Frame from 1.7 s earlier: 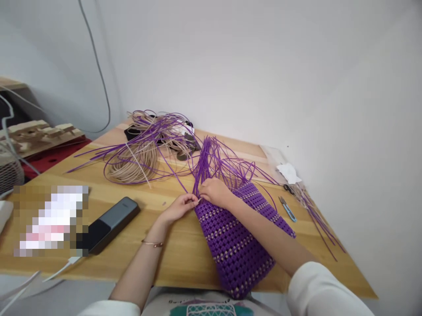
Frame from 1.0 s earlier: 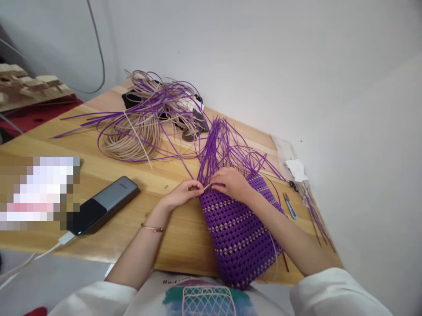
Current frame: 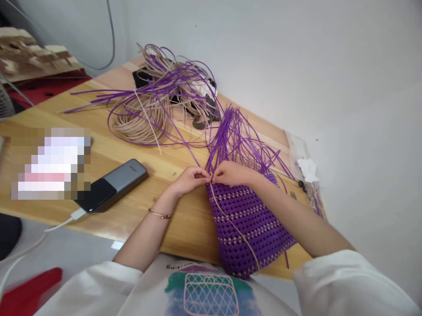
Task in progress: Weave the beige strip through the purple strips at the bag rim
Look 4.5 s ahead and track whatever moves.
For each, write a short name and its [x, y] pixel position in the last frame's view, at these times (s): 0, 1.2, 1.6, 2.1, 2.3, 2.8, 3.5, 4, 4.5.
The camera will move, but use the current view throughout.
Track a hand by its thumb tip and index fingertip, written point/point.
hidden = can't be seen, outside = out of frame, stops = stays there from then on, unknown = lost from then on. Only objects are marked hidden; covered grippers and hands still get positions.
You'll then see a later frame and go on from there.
beige weaving strip: [234, 226] [221, 228] [220, 229] [221, 230] [221, 231] [221, 234] [255, 207] [263, 231] [265, 225]
left hand: [213, 181]/[210, 180] [214, 182]/[208, 166] [214, 182]/[210, 167] [213, 183]/[210, 165] [212, 184]/[214, 172] [213, 184]/[214, 181] stops
right hand: [215, 181]/[216, 186] [212, 173]/[205, 175] [216, 154]/[211, 154] [225, 164]/[219, 165] [236, 183]/[235, 185] [226, 196]/[224, 195] [233, 170]/[230, 168] [219, 188]/[219, 188] [217, 187]/[211, 187]

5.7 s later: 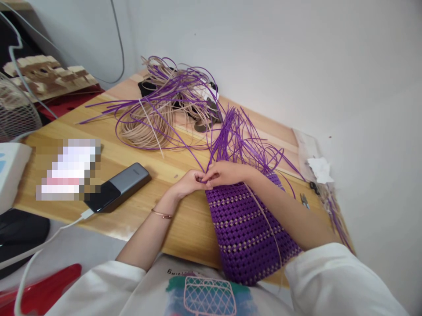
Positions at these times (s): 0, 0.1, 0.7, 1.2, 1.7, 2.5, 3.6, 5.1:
beige weaving strip: [264, 215] [263, 213] [260, 210] [261, 209] [261, 213] [269, 202] [270, 215] [258, 216]
left hand: [214, 190]/[211, 185] [214, 189]/[212, 183] [216, 189]/[212, 185] [216, 189]/[212, 185] [215, 175]/[208, 185] [214, 180]/[209, 186] [215, 184]/[215, 184] [217, 184]/[214, 184]
right hand: [208, 185]/[202, 183] [206, 178]/[195, 177] [211, 138]/[215, 118] [228, 121]/[224, 128] [220, 178]/[213, 179] [231, 167]/[229, 169] [219, 183]/[221, 185] [219, 179]/[222, 182]

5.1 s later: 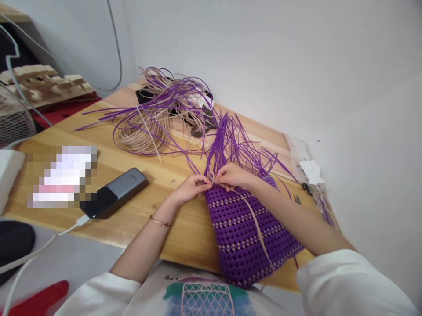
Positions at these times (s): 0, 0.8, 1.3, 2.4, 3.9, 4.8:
beige weaving strip: [254, 217] [237, 229] [234, 235] [226, 240] [262, 243] [274, 245]
right hand: [216, 183]/[218, 186] [212, 189]/[216, 187] [213, 178]/[214, 177] [219, 197]/[221, 191] [209, 206]/[212, 205] [215, 197]/[213, 191]

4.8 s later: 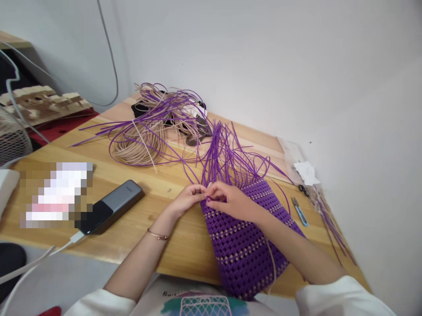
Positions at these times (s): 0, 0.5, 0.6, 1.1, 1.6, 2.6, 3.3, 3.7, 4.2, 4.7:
beige weaving strip: [270, 249] [273, 246] [273, 246] [273, 245] [257, 217] [260, 228] [268, 216] [212, 189] [210, 192] [253, 189]
left hand: [211, 198]/[209, 195] [211, 196]/[209, 196] [211, 195]/[208, 195] [210, 196]/[207, 196] [212, 197]/[209, 197] [207, 188]/[204, 195] [207, 192]/[207, 194] [206, 191]/[201, 191] [197, 185]/[192, 191] [209, 198]/[211, 195]
right hand: [210, 204]/[208, 198] [208, 191]/[206, 182] [207, 191]/[208, 184] [208, 189]/[208, 190] unknown

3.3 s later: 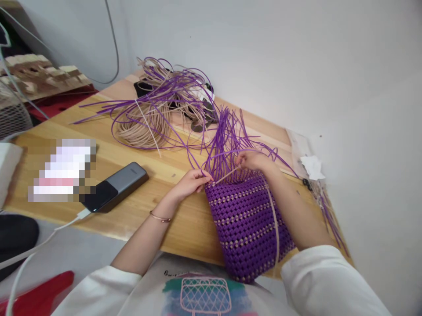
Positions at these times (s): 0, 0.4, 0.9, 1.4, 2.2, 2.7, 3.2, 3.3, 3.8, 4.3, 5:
purple woven bag: [247, 223] [247, 223] [246, 223] [248, 223] [250, 225] [251, 224] [250, 223] [250, 224] [248, 223] [248, 224] [255, 220]
beige weaving strip: [272, 207] [217, 177] [215, 180] [260, 179] [222, 180] [280, 221] [242, 224] [242, 224] [239, 229] [234, 234] [231, 234]
left hand: [213, 180]/[212, 181] [211, 178]/[206, 178] [201, 172]/[197, 178] [214, 185]/[216, 183] [211, 181]/[213, 186] [217, 184]/[217, 184] [217, 183]/[215, 182] [217, 183]/[214, 182] [215, 182]/[212, 183] [217, 186]/[214, 185] [217, 186]/[217, 186]
right hand: [240, 169]/[236, 167] [212, 179]/[213, 183] [212, 183]/[211, 184] [215, 174]/[208, 171] [228, 176]/[226, 177] [227, 175]/[229, 180] [219, 183]/[223, 188] [219, 183]/[225, 187] [218, 181]/[219, 180] [203, 168]/[202, 163] [223, 198]/[226, 197]

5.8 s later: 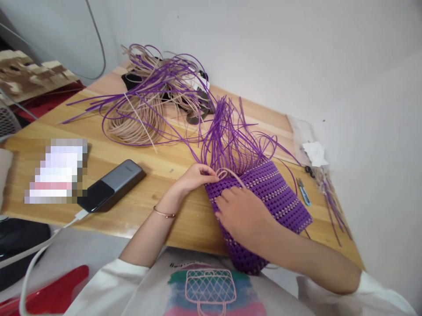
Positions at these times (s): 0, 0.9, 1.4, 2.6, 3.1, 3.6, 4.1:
beige weaving strip: [236, 176] [257, 172] [263, 176] [284, 183] [226, 162] [213, 168] [218, 172]
right hand: [217, 212]/[220, 209] [217, 169]/[212, 170] [217, 167]/[214, 166] [220, 172]/[222, 171] [220, 195]/[215, 199] [212, 172]/[215, 168] [217, 150]/[208, 145]

